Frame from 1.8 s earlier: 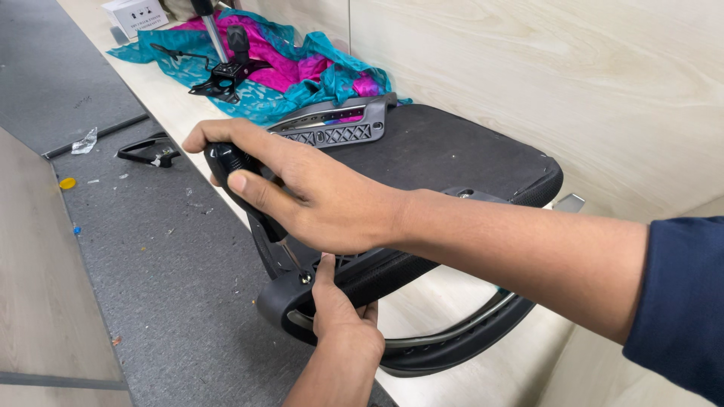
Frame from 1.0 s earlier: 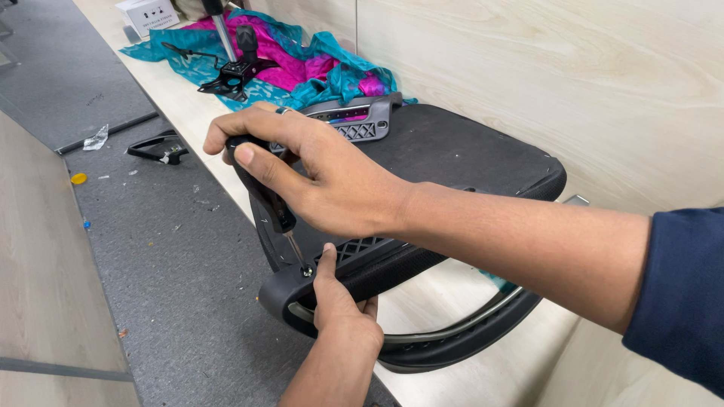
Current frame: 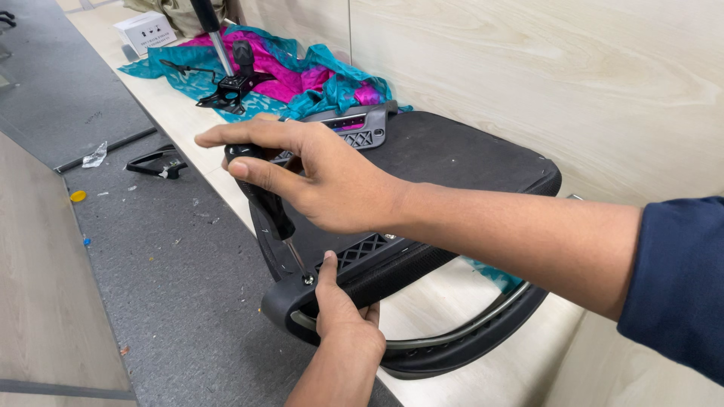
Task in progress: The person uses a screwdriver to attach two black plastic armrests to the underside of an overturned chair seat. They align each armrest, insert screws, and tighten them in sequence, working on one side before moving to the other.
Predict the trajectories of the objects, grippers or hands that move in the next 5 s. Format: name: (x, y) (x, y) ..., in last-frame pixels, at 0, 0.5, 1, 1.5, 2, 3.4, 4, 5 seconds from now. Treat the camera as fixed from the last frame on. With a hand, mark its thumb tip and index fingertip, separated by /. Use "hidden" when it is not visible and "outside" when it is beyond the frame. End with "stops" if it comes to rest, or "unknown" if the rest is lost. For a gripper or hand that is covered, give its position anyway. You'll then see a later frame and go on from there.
black-handled screwdriver: (268, 207) (267, 205) (266, 208) (262, 206) (249, 217) (262, 209) (260, 210) (267, 207)
left hand: (331, 251)/(355, 282) (329, 249)/(349, 277) (330, 248)/(352, 279) (327, 249)/(345, 269) (319, 251)/(345, 271) stops
right hand: (228, 172)/(201, 145) (228, 171)/(203, 151) (230, 191)/(208, 163) (219, 171)/(191, 159) (203, 177)/(149, 160) (221, 182)/(208, 170) (208, 179)/(179, 167) (225, 179)/(196, 151)

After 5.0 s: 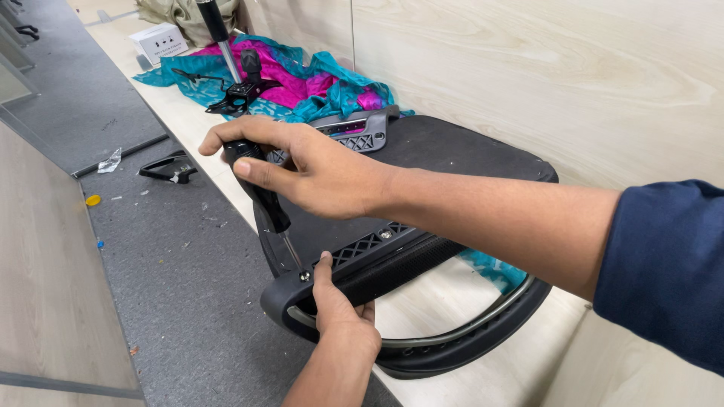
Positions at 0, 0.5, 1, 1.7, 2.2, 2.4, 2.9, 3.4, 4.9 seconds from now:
right hand: (228, 175)/(201, 149) (232, 185)/(203, 158) (217, 167)/(180, 141) (224, 168)/(197, 138) (227, 158)/(194, 127) (229, 178)/(202, 151) (225, 173)/(198, 149) (218, 170)/(183, 145) (216, 179)/(191, 158)

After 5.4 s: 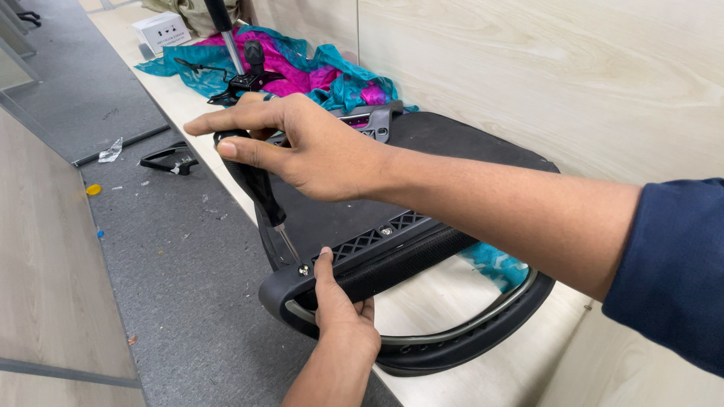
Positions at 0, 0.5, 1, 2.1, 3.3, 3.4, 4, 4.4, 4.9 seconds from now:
black-handled screwdriver: (261, 194) (263, 196) (267, 194) (263, 192) (264, 190) (265, 189) (264, 191) (266, 185) (271, 184)
left hand: (326, 249)/(347, 275) (325, 249)/(348, 272) (326, 249)/(347, 271) (325, 248)/(348, 273) (322, 247)/(342, 266) (322, 246)/(342, 265) (322, 246)/(341, 261) (323, 246)/(342, 267) (323, 248)/(374, 280)
right hand: (220, 154)/(191, 134) (221, 150)/(190, 136) (227, 159)/(200, 135) (221, 144)/(183, 117) (226, 154)/(192, 123) (229, 150)/(191, 119) (223, 165)/(201, 140) (227, 152)/(209, 131) (235, 151)/(200, 113)

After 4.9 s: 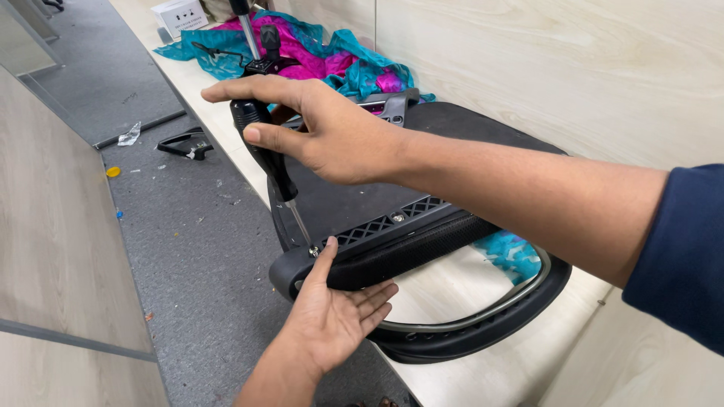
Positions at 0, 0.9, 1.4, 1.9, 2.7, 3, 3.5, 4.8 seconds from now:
black-handled screwdriver: (277, 170) (272, 169) (263, 167) (242, 161) (204, 148) (213, 152) (188, 148) (175, 133)
black plastic loop armrest: (407, 227) (406, 224) (401, 230) (391, 234) (371, 237) (361, 241) (350, 244) (358, 234)
small silver screw: (315, 251) (312, 247) (297, 246) (269, 243) (209, 221) (200, 227) (174, 221) (171, 221)
left hand: (329, 237)/(380, 271) (276, 233)/(300, 258) (281, 237)/(308, 256) (280, 245)/(302, 270) (278, 242)/(294, 265) (269, 245)/(286, 261) (265, 240)/(284, 257) (275, 240)/(300, 262)
right hand: (240, 135)/(206, 95) (235, 132)/(207, 96) (228, 129)/(198, 104) (204, 131)/(193, 99) (171, 114)/(181, 80) (189, 108)/(202, 84) (167, 111)/(168, 66) (145, 121)/(151, 74)

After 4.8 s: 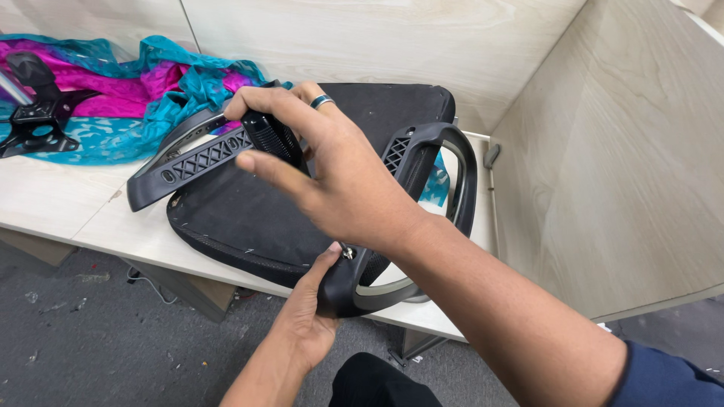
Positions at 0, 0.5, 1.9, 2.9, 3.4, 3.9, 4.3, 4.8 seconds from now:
black-handled screwdriver: (294, 167) (302, 180) (293, 172) (305, 182) (312, 178) (316, 176) (304, 184) (305, 179)
right hand: (244, 170)/(234, 109) (259, 147)/(241, 102) (248, 139)/(230, 102) (260, 150)/(251, 102) (277, 139)/(261, 91) (286, 124)/(260, 83) (265, 138)/(246, 96) (274, 129)/(251, 88)

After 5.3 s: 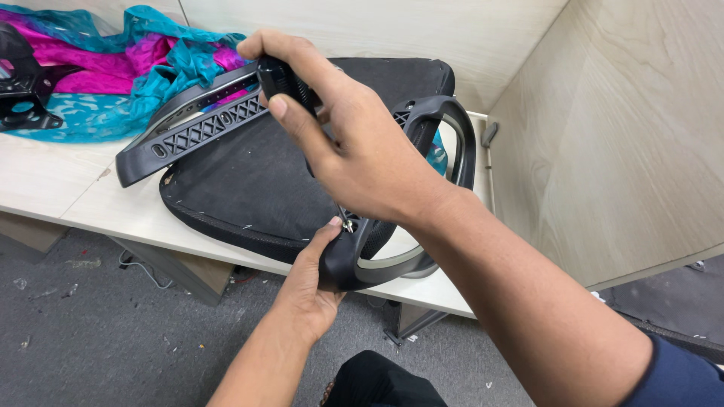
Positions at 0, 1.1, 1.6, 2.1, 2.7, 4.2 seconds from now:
black-handled screwdriver: (305, 138) (316, 146) (329, 138) (412, 108) (448, 202) (421, 229)
left hand: (337, 224)/(344, 234) (337, 224)/(344, 238) (339, 219)/(342, 240) (340, 223)/(292, 203) (351, 234)/(350, 217) (349, 225)/(357, 214)
right hand: (275, 114)/(257, 49) (269, 109)/(263, 49) (298, 104)/(301, 34) (435, 52)/(452, 17) (428, 126)/(431, 161) (394, 157)/(388, 202)

